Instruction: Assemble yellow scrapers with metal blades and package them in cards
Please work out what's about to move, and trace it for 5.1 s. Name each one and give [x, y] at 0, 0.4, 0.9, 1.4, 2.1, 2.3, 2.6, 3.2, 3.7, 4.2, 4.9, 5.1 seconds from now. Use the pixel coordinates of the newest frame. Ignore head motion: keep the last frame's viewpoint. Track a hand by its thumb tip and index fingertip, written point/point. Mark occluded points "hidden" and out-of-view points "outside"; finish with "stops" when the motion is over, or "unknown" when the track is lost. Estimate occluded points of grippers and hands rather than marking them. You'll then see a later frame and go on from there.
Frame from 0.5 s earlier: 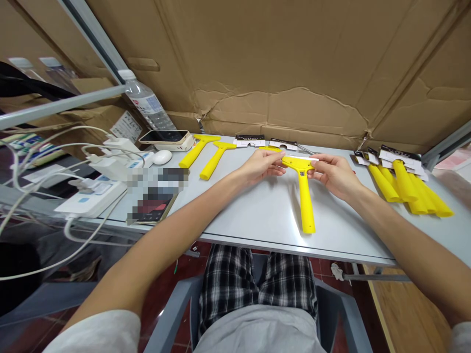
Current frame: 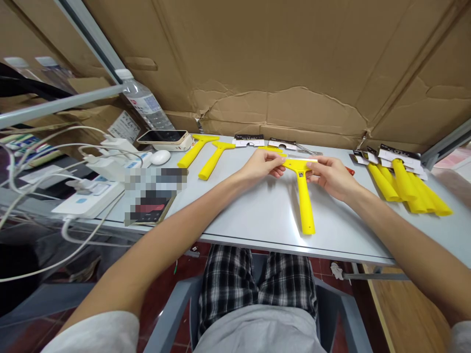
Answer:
yellow scraper with metal blade: [303, 188] [300, 190] [299, 189] [293, 186] [287, 188] [284, 190] [283, 190] [276, 186] [271, 177] [269, 183] [268, 187] [267, 187]
left hand: [286, 159]/[286, 166] [288, 160]/[289, 167] [286, 161]/[290, 158] [292, 160]/[289, 159] [293, 166]/[294, 167] [292, 168]/[294, 168] [292, 170]/[294, 170] [289, 168]/[291, 168] [279, 158]/[280, 159] [283, 167]/[287, 168] [285, 172]/[286, 175] [285, 173]/[288, 175]
right hand: [304, 165]/[304, 163] [301, 170]/[303, 162] [301, 170]/[302, 160] [303, 171]/[308, 162] [299, 172]/[304, 165] [299, 170]/[303, 165] [297, 175]/[301, 166] [300, 169]/[301, 165] [310, 175]/[302, 172] [305, 179]/[302, 180] stops

